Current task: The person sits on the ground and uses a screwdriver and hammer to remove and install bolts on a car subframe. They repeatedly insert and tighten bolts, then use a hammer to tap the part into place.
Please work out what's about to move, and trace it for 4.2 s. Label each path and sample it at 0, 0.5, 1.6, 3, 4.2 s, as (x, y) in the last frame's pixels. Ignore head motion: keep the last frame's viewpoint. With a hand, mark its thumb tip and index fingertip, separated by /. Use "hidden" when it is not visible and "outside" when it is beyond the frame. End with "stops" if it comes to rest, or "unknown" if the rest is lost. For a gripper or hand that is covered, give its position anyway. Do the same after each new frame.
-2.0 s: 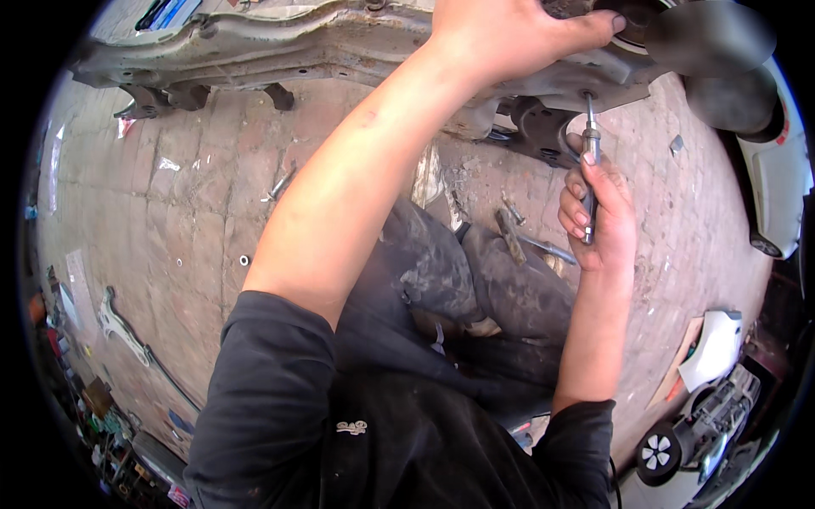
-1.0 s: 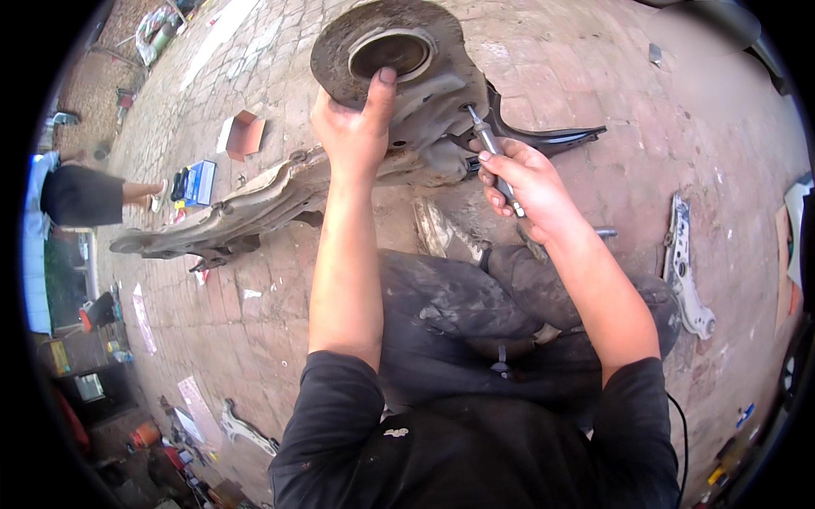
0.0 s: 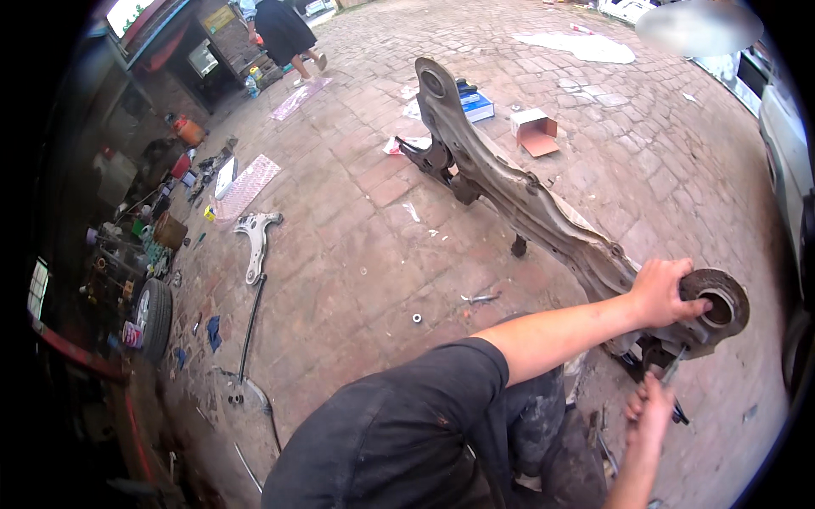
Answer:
grey metal car subframe: (560, 232) (586, 253) (617, 277) (598, 251) (619, 249)
steel screwdriver: (665, 379) (657, 374) (676, 378) (622, 427) hidden
left hand: (701, 308)/(684, 281) (699, 305)/(689, 271) (717, 305)/(717, 274) (725, 267)/(710, 251) (718, 271)/(718, 245)
right hand: (656, 375)/(657, 368) (648, 359)/(650, 361) (660, 378)/(659, 378) (612, 443)/(618, 445) (651, 347)/(676, 329)

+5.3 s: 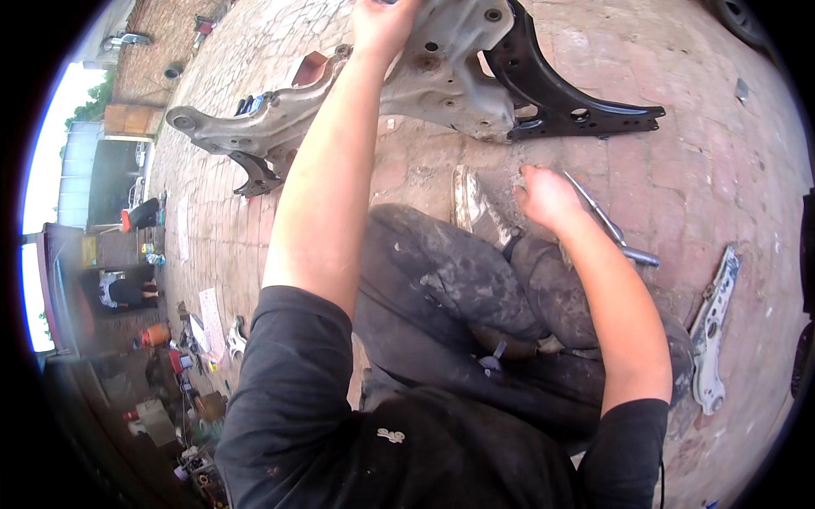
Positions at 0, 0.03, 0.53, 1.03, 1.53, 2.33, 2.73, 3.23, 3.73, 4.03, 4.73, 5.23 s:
grey metal car subframe: (318, 102) (318, 104) (319, 105) (341, 106) (340, 122) (340, 109) (343, 110) stops
long steel bolt: (520, 186) (520, 186) (528, 187) (533, 181) (578, 170) (534, 143) (450, 56) (461, 56) (461, 57) (461, 56) (475, 56) (478, 60)
left hand: outside outside outside outside (444, 4)/outside (438, 2)/outside (445, 8)/outside (446, 8)/(400, 1) (448, 8)/(415, 8) (460, 13)/(418, 19) (461, 13)/(423, 19) (444, 10)/(411, 7)
right hand: (519, 192)/(528, 180) (519, 192)/(529, 180) (531, 191)/(541, 181) (539, 196)/(548, 189) (587, 178)/(595, 178) (565, 164)/(574, 168) (532, 63)/(525, 75) (538, 63)/(531, 73) (538, 60)/(529, 71) (537, 59)/(530, 69) (537, 55)/(545, 71) (525, 53)/(543, 59)

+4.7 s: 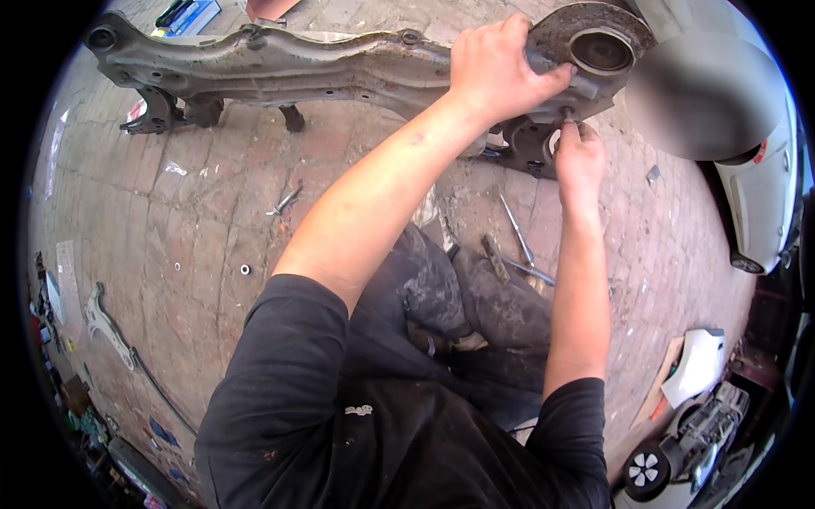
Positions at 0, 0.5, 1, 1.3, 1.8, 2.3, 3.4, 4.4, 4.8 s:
grey metal car subframe: (379, 70) (382, 73) (379, 75) (380, 75) (383, 75) (379, 78) (379, 85) (376, 88) (386, 80)
long steel bolt: (568, 122) (572, 129) (565, 132) (565, 131) (567, 133) (567, 133) (565, 137) (563, 148) (573, 136)
left hand: (565, 73)/(524, 44) (569, 69)/(535, 35) (568, 71)/(534, 37) (572, 74)/(536, 39) (570, 76)/(537, 41) (571, 78)/(537, 44) (565, 92)/(529, 57) (566, 98)/(527, 59) (569, 82)/(536, 36)
right hand: (565, 120)/(557, 130) (561, 116)/(564, 124) (570, 115)/(558, 121) (566, 118)/(563, 131) (578, 119)/(559, 120) (557, 124)/(552, 133) (570, 128)/(555, 128) (582, 134)/(548, 128) (510, 235)/(519, 232)

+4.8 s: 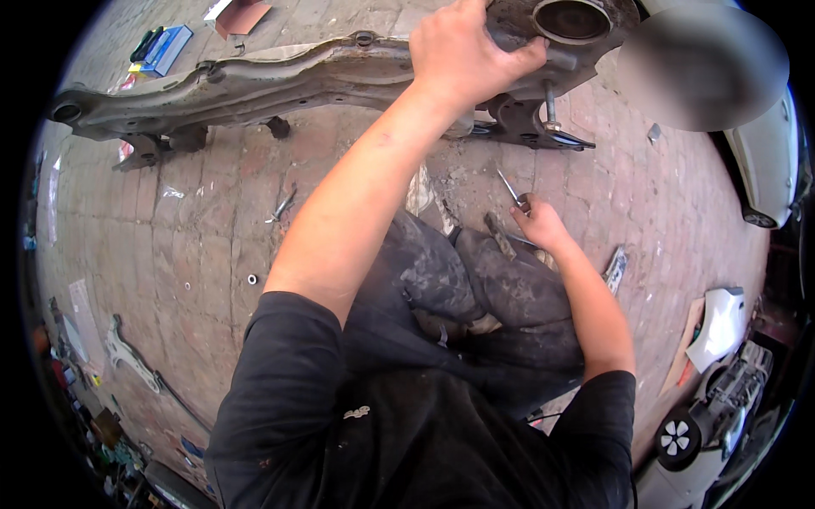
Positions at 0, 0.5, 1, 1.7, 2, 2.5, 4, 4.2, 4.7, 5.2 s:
grey metal car subframe: (350, 74) (361, 72) (358, 70) (361, 63) (360, 61) (362, 63) (347, 65) (359, 64) (347, 54) (348, 49)
metal hammer: (512, 237) (512, 237) (515, 235) (533, 233) (560, 201) (550, 238) (631, 130) (588, 242) (579, 248) (519, 227)
left hand: (541, 43)/(498, 1) (534, 30)/outside (531, 23)/outside (528, 22)/outside (527, 20)/outside (519, 19)/outside (517, 27)/outside (533, 28)/outside (516, 12)/outside (514, 6)/outside
right hand: (511, 210)/(521, 206) (488, 220)/(499, 218) (510, 222)/(512, 211) (522, 227)/(529, 222) (551, 196)/(560, 190) (523, 226)/(533, 227) (591, 112)/(595, 115) (563, 213)/(575, 213) (515, 229)/(522, 223) (501, 239)/(511, 216)

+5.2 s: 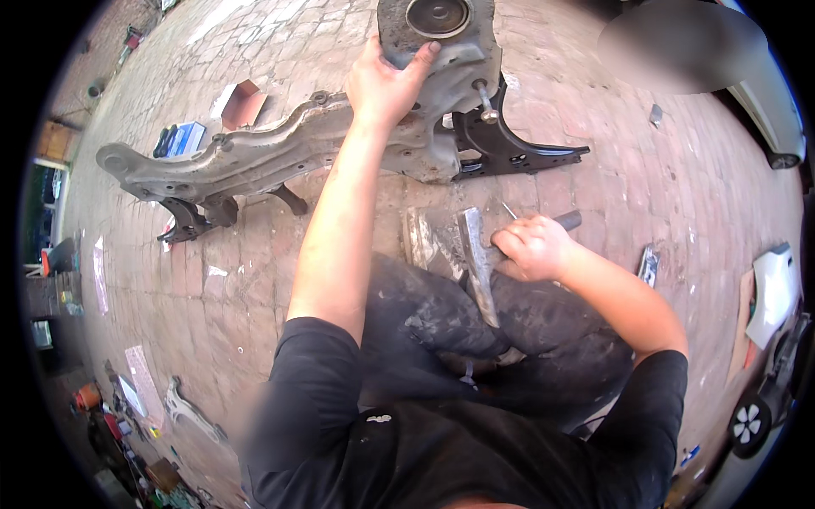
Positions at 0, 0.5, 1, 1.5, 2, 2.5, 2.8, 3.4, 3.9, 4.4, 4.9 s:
metal hammer: (494, 257) (538, 230) (516, 291) (540, 257) (500, 218) (538, 270) (545, 246) (535, 242) (523, 240) stops
left hand: (439, 49)/(395, 41) (436, 51)/(397, 43) (436, 51)/(396, 40) (435, 53)/(398, 49) (435, 52)/(393, 46) (440, 49)/(398, 41) (438, 43)/(407, 22) (439, 48)/(400, 28) (441, 48)/(405, 30) (443, 49)/(408, 38) (444, 51)/(406, 29)
right hand: (502, 271)/(502, 247) (521, 231)/(536, 213) (514, 283)/(526, 271) (537, 239)/(542, 231) (496, 210)/(502, 200) (537, 278)/(544, 256) (537, 257)/(553, 244) (534, 251)/(542, 243) (496, 95)/(490, 115) (488, 99)/(484, 111) (487, 102)/(485, 116)

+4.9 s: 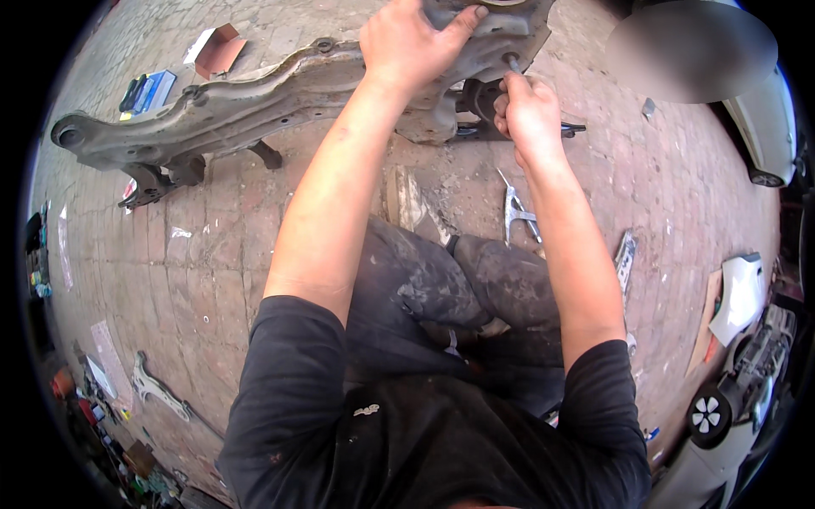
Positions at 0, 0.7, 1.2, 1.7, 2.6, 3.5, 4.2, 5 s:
grey metal car subframe: (321, 87) (324, 86) (322, 89) (316, 91) (324, 91) (321, 82) (311, 86) (299, 92)
metal hammer: (522, 215) (522, 215) (522, 215) (522, 215) (522, 215) (550, 198) (510, 146) (529, 129)
left hand: (482, 10)/outside (483, 12)/outside (482, 12)/outside (480, 17)/outside (483, 9)/outside (472, 2)/outside outside outside
right hand: (508, 70)/(502, 84) (512, 73)/(512, 93) (511, 72)/(500, 94) (504, 77)/(501, 100) (517, 175)/(529, 169) (522, 201)/(531, 188) (487, 156)/(472, 150) (522, 140)/(484, 155)

